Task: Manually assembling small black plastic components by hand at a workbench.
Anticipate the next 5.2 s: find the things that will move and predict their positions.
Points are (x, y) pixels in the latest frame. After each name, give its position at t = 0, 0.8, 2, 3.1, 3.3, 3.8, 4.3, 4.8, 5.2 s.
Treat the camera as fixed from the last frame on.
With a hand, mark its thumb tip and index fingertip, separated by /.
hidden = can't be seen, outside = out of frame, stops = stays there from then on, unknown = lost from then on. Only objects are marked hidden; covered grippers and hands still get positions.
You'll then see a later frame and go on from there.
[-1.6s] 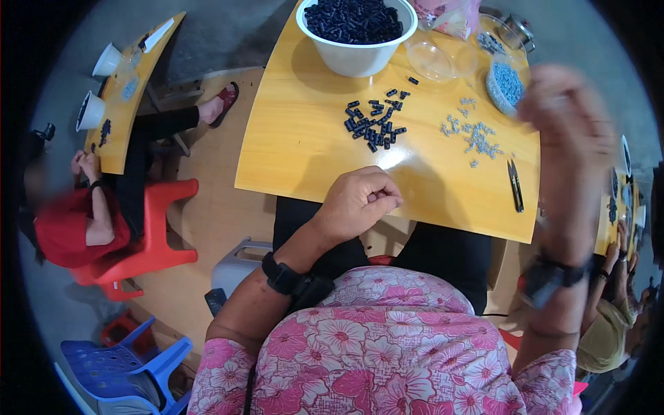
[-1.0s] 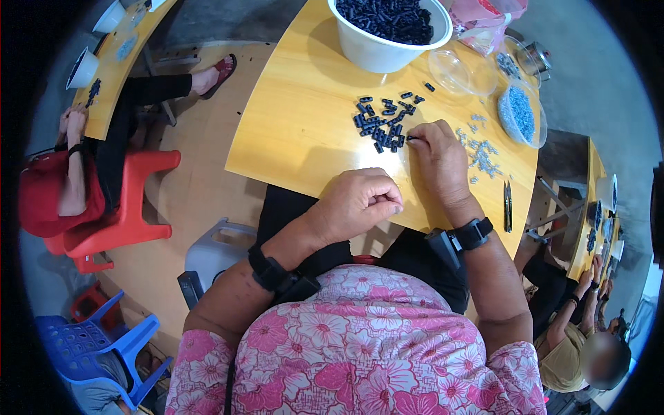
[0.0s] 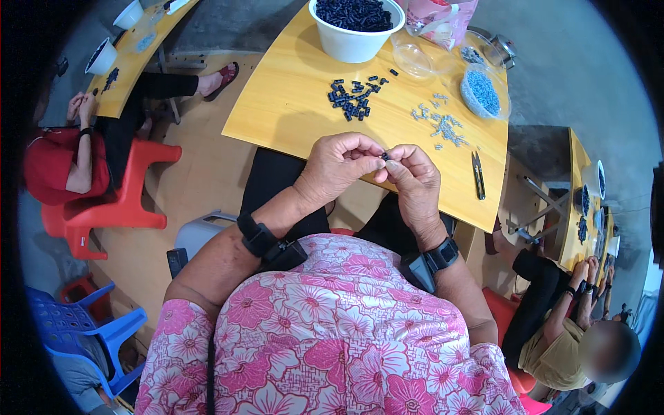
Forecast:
small black plastic shell: (385, 157) (361, 143) (367, 145) (372, 147) (372, 145) (369, 143) stops
small grey plastic insert: (439, 146) (439, 146) (439, 146) (373, 143) (373, 142) (369, 141) (369, 134) hidden hidden
left hand: (377, 163)/(379, 155) (358, 149)/(358, 145) (364, 150)/(361, 147) (365, 151)/(364, 146) (365, 150)/(365, 146) (364, 149)/(364, 146) (363, 141)/(364, 141) (367, 142)/(365, 145) (365, 145)/(366, 147)
right hand: (387, 163)/(387, 158) (432, 165)/(435, 162) (433, 161)/(434, 159) (378, 146)/(373, 141) (378, 145)/(372, 141) (375, 144)/(372, 141) (370, 151)/(370, 134) stops

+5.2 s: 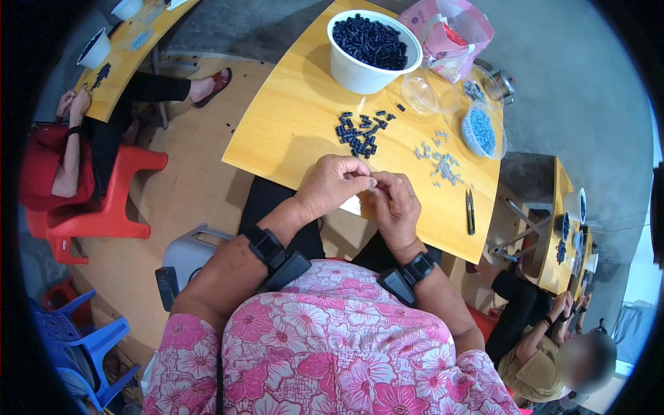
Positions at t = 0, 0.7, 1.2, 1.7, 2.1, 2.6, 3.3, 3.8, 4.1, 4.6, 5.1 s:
small black plastic shell: (381, 123) (381, 124) (384, 141) (387, 158) (389, 173) (382, 175) (377, 178) (372, 178) (373, 176) stops
right hand: (373, 190)/(375, 177) (390, 132)/(389, 131) (380, 153)/(387, 147) (382, 167)/(382, 159) (390, 171)/(384, 166) (385, 175)/(382, 167) (380, 177)/(377, 171) (377, 177)/(376, 176) (376, 180)/(374, 172) (366, 186)/(374, 168) (363, 186)/(373, 166)

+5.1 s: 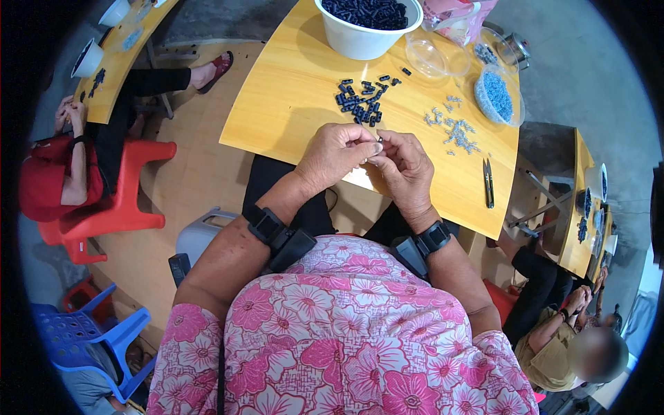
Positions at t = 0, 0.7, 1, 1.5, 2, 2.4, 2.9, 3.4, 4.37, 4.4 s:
small black plastic shell: (379, 140) (375, 149) (375, 149) (378, 147) (378, 149) (376, 149) (373, 149) (479, 186) hidden hidden
small black plastic shell: (380, 140) (376, 149) (377, 149) (380, 147) (380, 149) (378, 149) (375, 149) (480, 187) hidden hidden
left hand: (375, 147)/(372, 150) (381, 168)/(385, 133) (381, 166)/(383, 138) (373, 149)/(372, 148) (383, 166)/(385, 134) (385, 167)/(383, 137) (379, 164)/(379, 140) (366, 148)/(372, 128) (369, 160)/(380, 146) (371, 161)/(382, 148)
right hand: (371, 157)/(380, 135) (377, 159)/(375, 137) (376, 159)/(375, 140) (375, 158)/(377, 136) (378, 157)/(378, 137) (376, 159)/(375, 140) (374, 157)/(374, 141) (473, 197)/(481, 179) (437, 123)/(433, 114) (432, 115)/(427, 106)

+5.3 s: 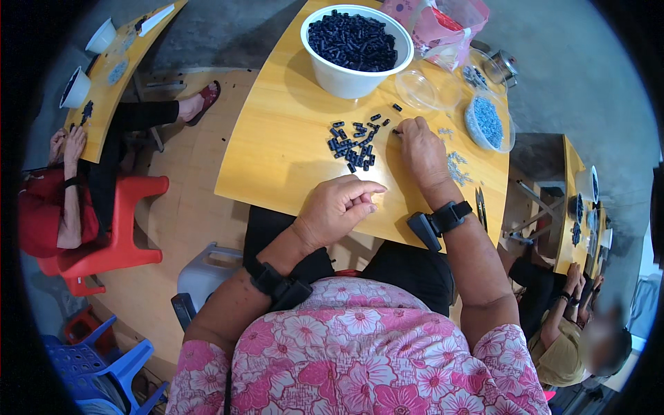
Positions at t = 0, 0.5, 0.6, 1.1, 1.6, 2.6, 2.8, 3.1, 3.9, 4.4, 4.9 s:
small black plastic shell: (396, 132) (377, 170) (371, 178) hidden hidden hidden hidden hidden hidden hidden hidden
small black plastic shell: (386, 122) (386, 122) (386, 122) (386, 122) (392, 127) (375, 187) (372, 190) (374, 196) stops
small grey plastic insert: hidden hidden hidden hidden hidden hidden (454, 193) (454, 193) (454, 193) (459, 201) (429, 210)
left hand: (369, 205)/(377, 192) (366, 184)/(368, 176) (366, 183)/(363, 184) (367, 189)/(365, 185) (369, 192)/(369, 187) (365, 189)/(367, 184) (363, 193)/(364, 188) (366, 201)/(367, 194) stops
right hand: (401, 134)/(402, 132) (379, 176)/(385, 166) (371, 184)/(377, 174) (395, 156)/(392, 147) (395, 133)/(391, 123) (379, 192)/(373, 180) (377, 193)/(373, 184) (394, 198)/(391, 190) (452, 189)/(448, 188) (453, 188)/(452, 185) (420, 194)/(415, 192)

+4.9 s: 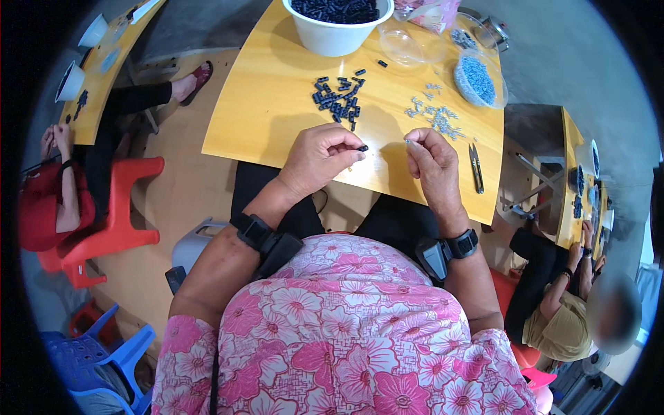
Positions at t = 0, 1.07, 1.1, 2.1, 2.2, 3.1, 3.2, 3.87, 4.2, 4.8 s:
small black plastic shell: (362, 148) (364, 146) (364, 145) (347, 124) (340, 119) (338, 117) (342, 121) (356, 137) (361, 140) (361, 141)
small grey plastic insert: (408, 140) (349, 149) (349, 149) hidden hidden hidden hidden hidden hidden hidden
left hand: (357, 155)/(357, 150) (360, 151)/(354, 149) (359, 150)/(354, 148) (348, 134)/(347, 128) (341, 127)/(343, 120) (337, 125)/(341, 119) (341, 129)/(345, 124) (350, 144)/(349, 140) (353, 147)/(351, 145) (353, 147)/(352, 145)
right hand: (408, 146)/(404, 145) (374, 152)/(375, 147) (374, 152)/(375, 146) (381, 143)/(379, 132) (379, 144)/(378, 134) (357, 126)/(365, 125) (359, 130)/(367, 127) (378, 133)/(371, 130) stops

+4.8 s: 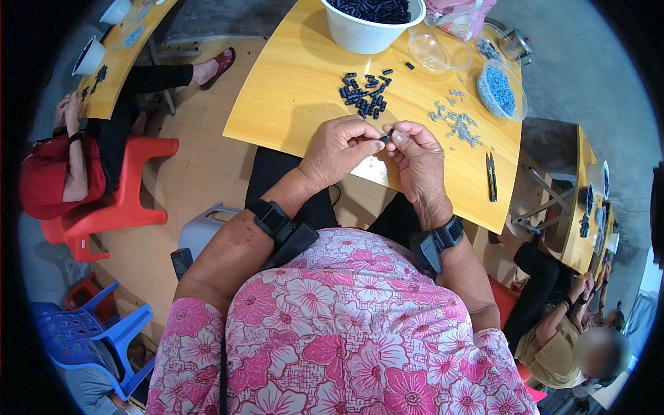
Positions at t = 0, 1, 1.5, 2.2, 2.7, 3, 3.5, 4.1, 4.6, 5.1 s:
small black plastic shell: (388, 137) (382, 137) (386, 131) (384, 138) (381, 141) (382, 139) (381, 139) (516, 237) hidden hidden
small black plastic shell: (384, 139) (380, 137) (384, 131) (383, 138) (380, 141) (381, 139) (379, 139) (514, 236) hidden hidden
left hand: (375, 144)/(375, 142) (376, 142)/(371, 141) (379, 138)/(376, 137) (387, 151)/(386, 128) (388, 159)/(386, 129) (390, 158)/(385, 129) (386, 153)/(381, 129) (366, 132)/(374, 117) (370, 145)/(381, 134) (380, 160)/(386, 152)
right hand: (397, 135)/(394, 127) (390, 140)/(385, 128) (381, 145)/(387, 125) (380, 147)/(386, 127) (376, 147)/(380, 130) (377, 146)/(381, 129) (377, 144)/(379, 128) (507, 238)/(517, 229) (501, 221)/(506, 212) (402, 92)/(397, 80)

